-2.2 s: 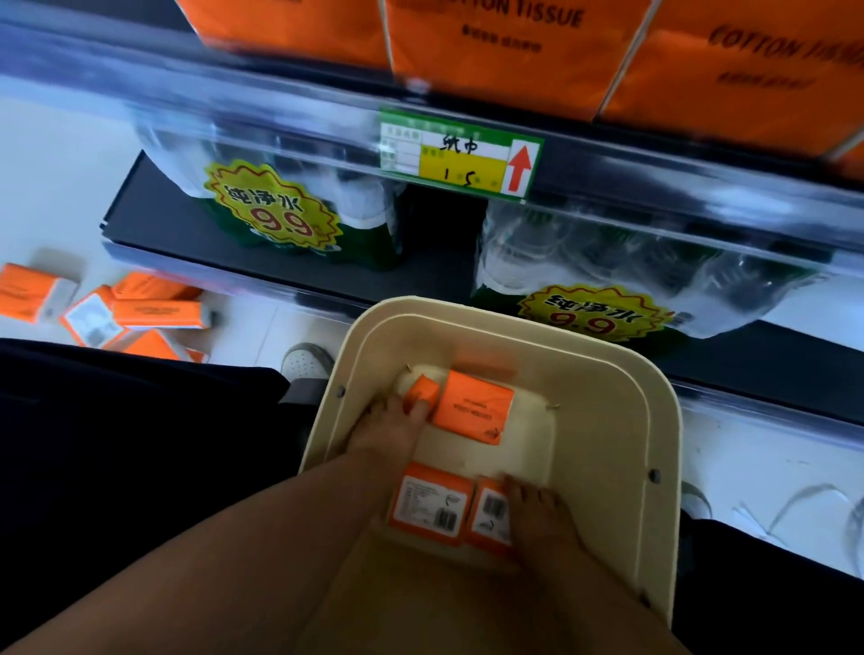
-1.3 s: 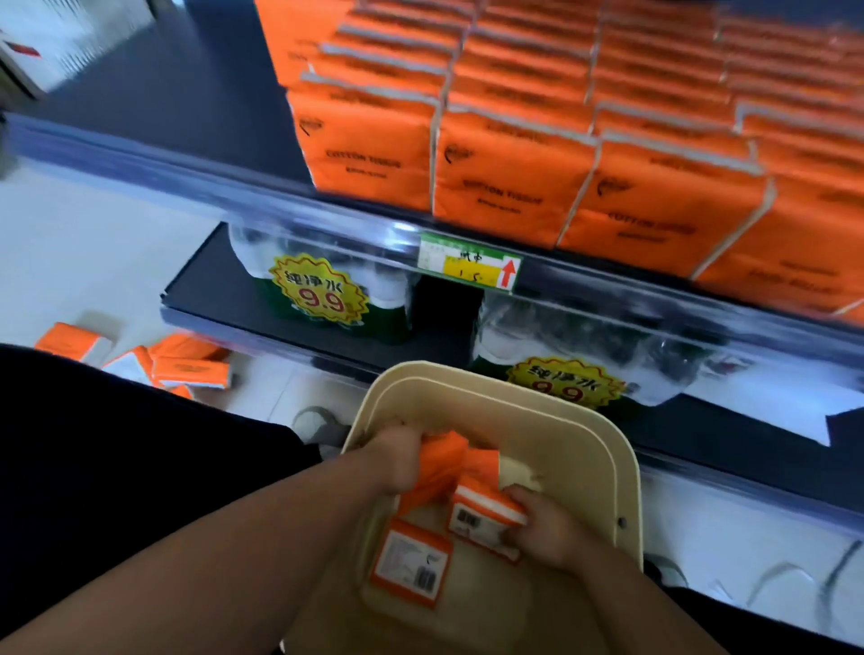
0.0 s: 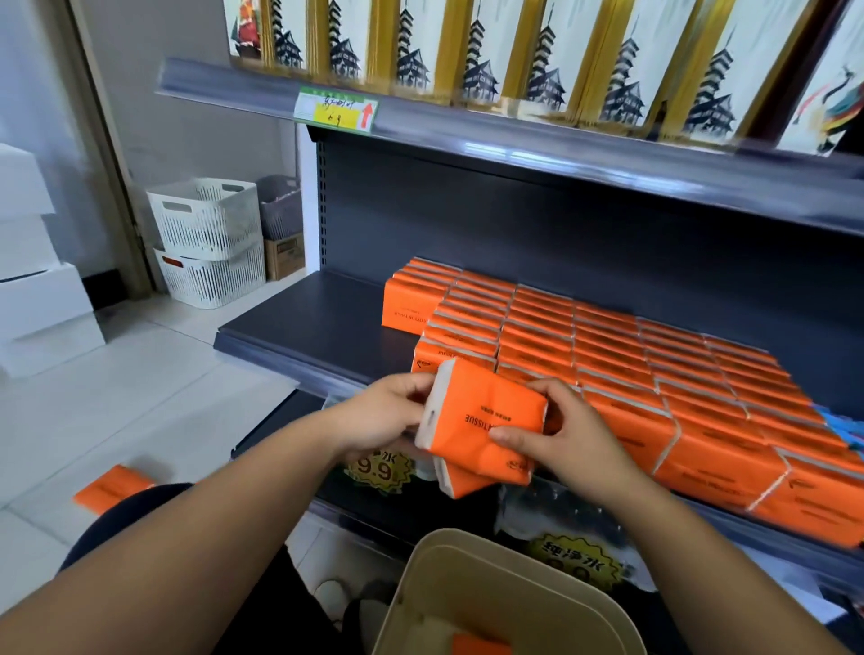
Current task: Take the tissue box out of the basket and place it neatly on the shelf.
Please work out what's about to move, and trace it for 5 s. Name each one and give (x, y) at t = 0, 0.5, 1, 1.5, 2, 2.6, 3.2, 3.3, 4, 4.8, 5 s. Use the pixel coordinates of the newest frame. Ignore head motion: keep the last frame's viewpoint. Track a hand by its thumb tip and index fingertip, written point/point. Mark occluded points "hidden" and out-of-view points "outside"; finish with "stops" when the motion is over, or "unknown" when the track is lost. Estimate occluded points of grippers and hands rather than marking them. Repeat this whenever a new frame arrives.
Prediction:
orange tissue pack: (462, 478) (378, 303) (380, 252) (382, 293) (389, 293) (399, 295) stops
orange tissue pack: (482, 421) (423, 344) (382, 295) (380, 335) (384, 331) (397, 331) (379, 313) stops
left hand: (448, 423)/(468, 400) (385, 290)/(403, 277) (350, 258)/(364, 272) (361, 274)/(385, 307) (372, 277)/(395, 307) (385, 297)/(376, 300) (479, 318)/(479, 273) (505, 331)/(506, 281) (560, 529)/(580, 461) outside/(476, 640) outside
right hand: (492, 439)/(509, 392) (429, 348)/(464, 312) (384, 299)/(416, 272) (397, 327)/(402, 303) (410, 318)/(410, 300) (438, 309)/(441, 288) (566, 365)/(574, 323) (587, 374)/(597, 324) (620, 535)/(616, 464) outside/(518, 653) outside

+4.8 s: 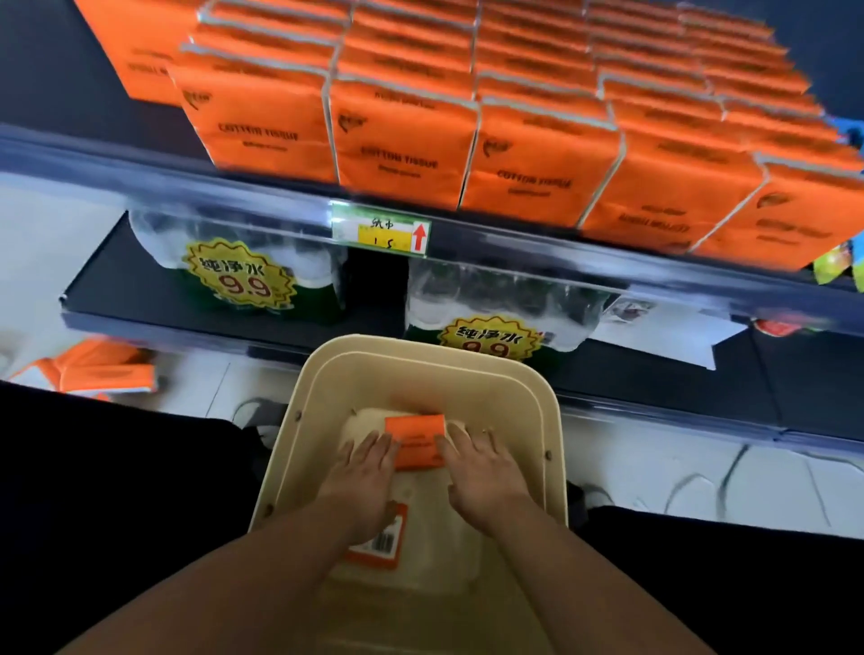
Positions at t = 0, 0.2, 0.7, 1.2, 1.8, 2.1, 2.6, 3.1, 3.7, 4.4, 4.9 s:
orange tissue pack: (416, 440) (416, 440) (416, 440) (408, 440) (406, 465) (418, 459) (414, 476) (417, 474) (451, 421) (365, 57) outside
orange tissue pack: (379, 537) (379, 537) (379, 537) (374, 526) (385, 528) (393, 528) (385, 545) (401, 530) (418, 496) (286, 219) outside
left hand: (400, 492)/(395, 427) (391, 505)/(386, 444) (373, 552)/(370, 495) (359, 542)/(363, 504) (363, 537)/(367, 503) (389, 571)/(381, 525) (372, 529)/(381, 507) (387, 527)/(389, 512) (406, 469)/(413, 433) (262, 178)/(266, 99) outside
right hand: (455, 473)/(438, 428) (448, 477)/(435, 432) (435, 477)/(429, 438) (432, 453)/(425, 428) (426, 472)/(435, 442) (439, 471)/(450, 450) (433, 489)/(446, 461) (437, 489)/(439, 461) (459, 462)/(463, 416) (373, 137)/(416, 98) outside

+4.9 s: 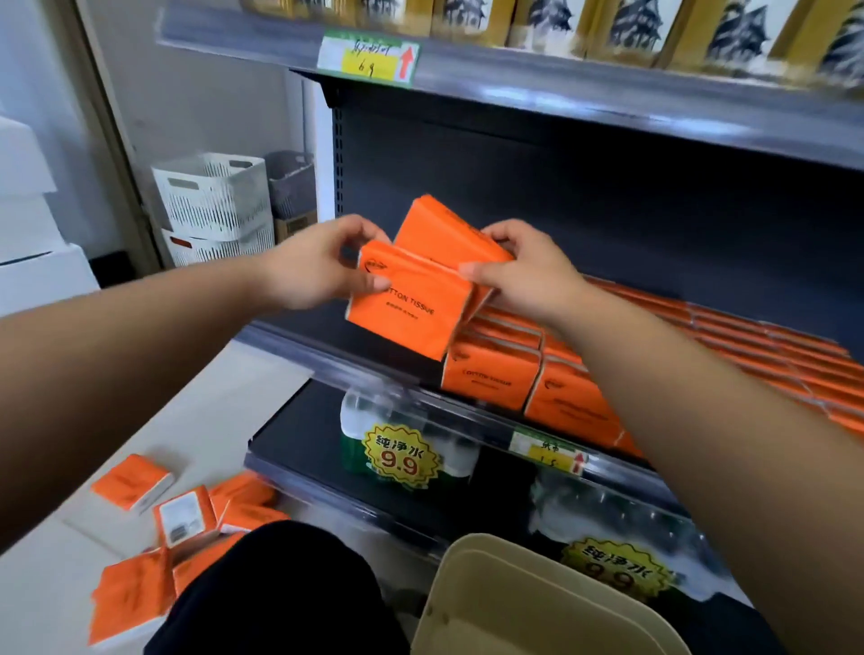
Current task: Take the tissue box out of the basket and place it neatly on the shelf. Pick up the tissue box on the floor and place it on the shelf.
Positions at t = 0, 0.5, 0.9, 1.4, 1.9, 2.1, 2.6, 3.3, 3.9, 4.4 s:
orange tissue pack: (450, 243) (410, 296) (436, 332) (409, 311) (409, 311) (409, 311) (409, 311) (409, 311) (409, 311) hidden
orange tissue pack: (408, 300) (376, 329) (380, 326) (407, 339) (411, 343) (412, 343) (403, 345) (406, 344) (419, 347) (419, 347)
left hand: (388, 284)/(390, 252) (361, 318)/(359, 293) (360, 318)/(357, 294) (391, 333)/(380, 299) (387, 345)/(383, 305) (389, 340)/(376, 295) (363, 347)/(349, 285) (383, 335)/(392, 296) (365, 350)/(357, 294) (229, 398)/(226, 360)
right hand: (456, 271)/(471, 241) (417, 307)/(428, 279) (430, 322)/(449, 282) (423, 303)/(425, 286) (423, 331)/(422, 294) (423, 333)/(427, 292) (409, 342)/(396, 300) (409, 330)/(416, 284) (428, 327)/(436, 309) (220, 381)/(222, 356)

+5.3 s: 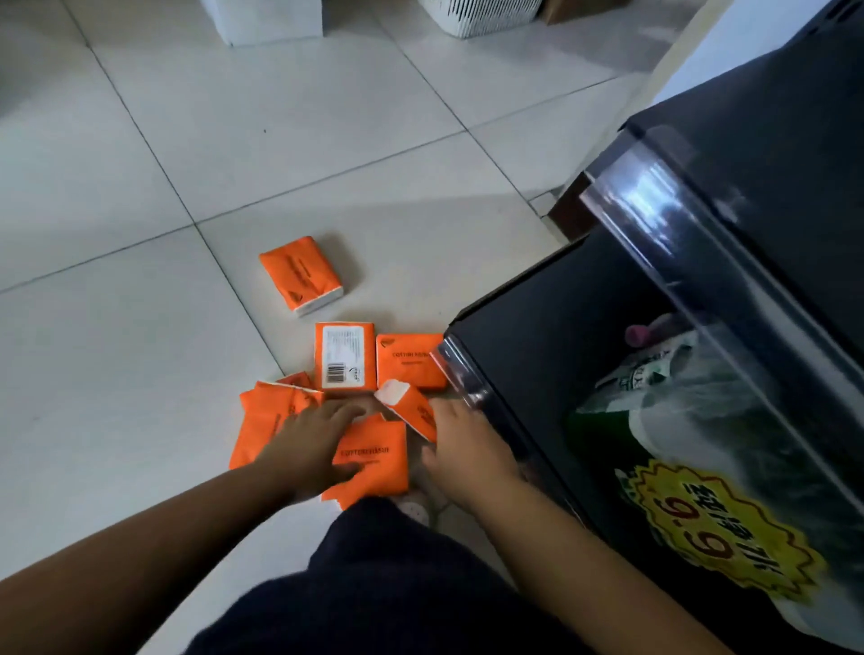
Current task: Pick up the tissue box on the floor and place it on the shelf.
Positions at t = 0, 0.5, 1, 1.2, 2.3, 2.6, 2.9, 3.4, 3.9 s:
orange tissue pack: (409, 408) (407, 411) (442, 382) (489, 335) outside outside outside outside outside
orange tissue pack: (370, 456) (381, 466) (367, 429) (387, 403) outside outside outside outside outside
left hand: (363, 466)/(366, 404) (370, 496)/(369, 436) (352, 450)/(375, 396) (372, 443)/(396, 348) outside outside outside outside outside
right hand: (420, 443)/(425, 398) (431, 424)/(428, 404) (477, 423)/(468, 364) (561, 403)/(540, 300) outside outside outside outside outside

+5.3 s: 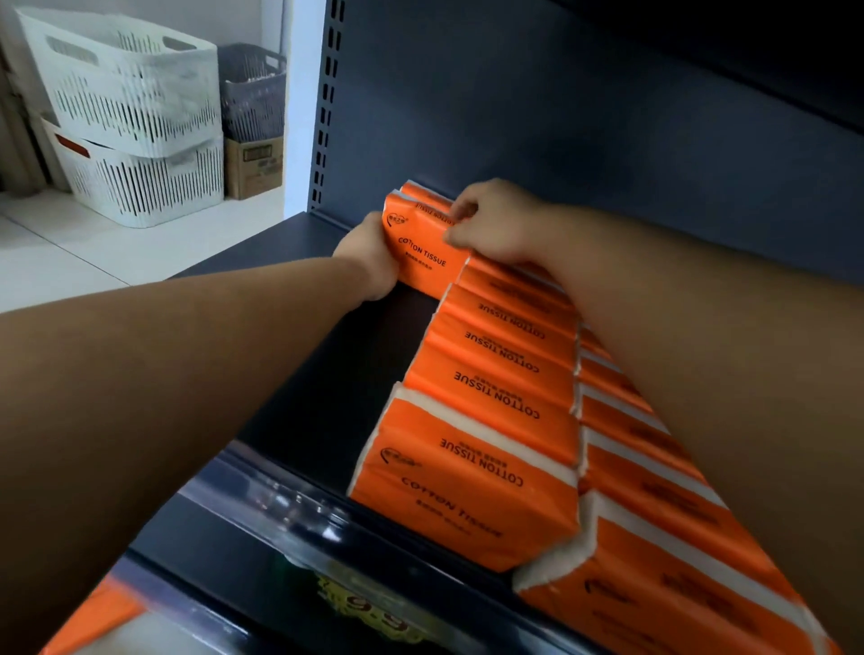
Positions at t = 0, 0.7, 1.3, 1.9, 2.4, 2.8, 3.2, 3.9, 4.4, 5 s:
orange tissue pack: (429, 200) (395, 185) stops
orange tissue pack: outside outside outside outside outside outside outside outside outside (185, 245)
orange tissue pack: outside outside outside outside outside outside outside outside outside (357, 214)
left hand: (392, 245)/(390, 229) (320, 264)/(323, 202) outside outside outside outside outside outside outside (198, 236)/(164, 209)
right hand: (450, 236)/(449, 215) (419, 225)/(411, 184) outside outside outside outside outside outside outside/(35, 354) (397, 196)/(445, 122)

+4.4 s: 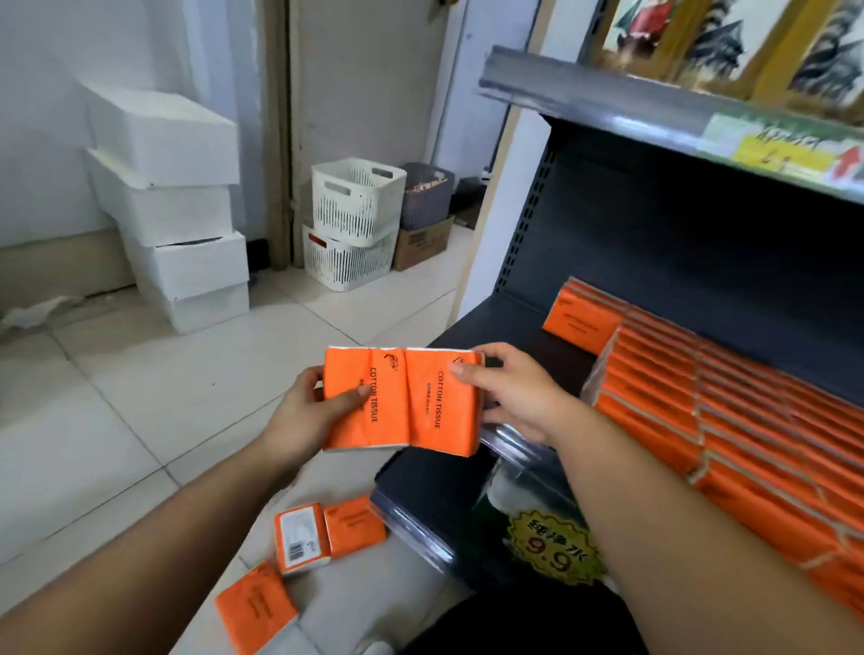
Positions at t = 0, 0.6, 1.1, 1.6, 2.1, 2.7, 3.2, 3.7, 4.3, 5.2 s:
orange tissue pack: (366, 397) (518, 319) (520, 332) (520, 332) (546, 317) (567, 336) (560, 340) (560, 340) hidden hidden
orange tissue pack: (444, 400) (586, 309) (579, 317) (574, 324) (572, 306) (572, 306) (572, 306) (572, 306) hidden hidden
orange tissue pack: (354, 524) (354, 524) (354, 524) (354, 524) (354, 524) (354, 524) (354, 524) (354, 524) (354, 524) (354, 562)
left hand: (369, 386)/(351, 372) (519, 316)/(487, 302) (525, 329)/(492, 318) (523, 328)/(492, 319) (539, 328)/(500, 316) (515, 361)/(500, 332) (475, 337)/(472, 299) (306, 374)/(322, 323) (267, 558)/(259, 497) (315, 560)/(293, 516)
right hand: (450, 372)/(463, 359) (600, 299)/(623, 264) (582, 307)/(572, 281) (596, 318)/(574, 287) (557, 319)/(548, 279) (589, 324)/(576, 302) (535, 317)/(544, 287) (372, 354)/(381, 321) (321, 493)/(331, 478) (356, 553)/(358, 528)

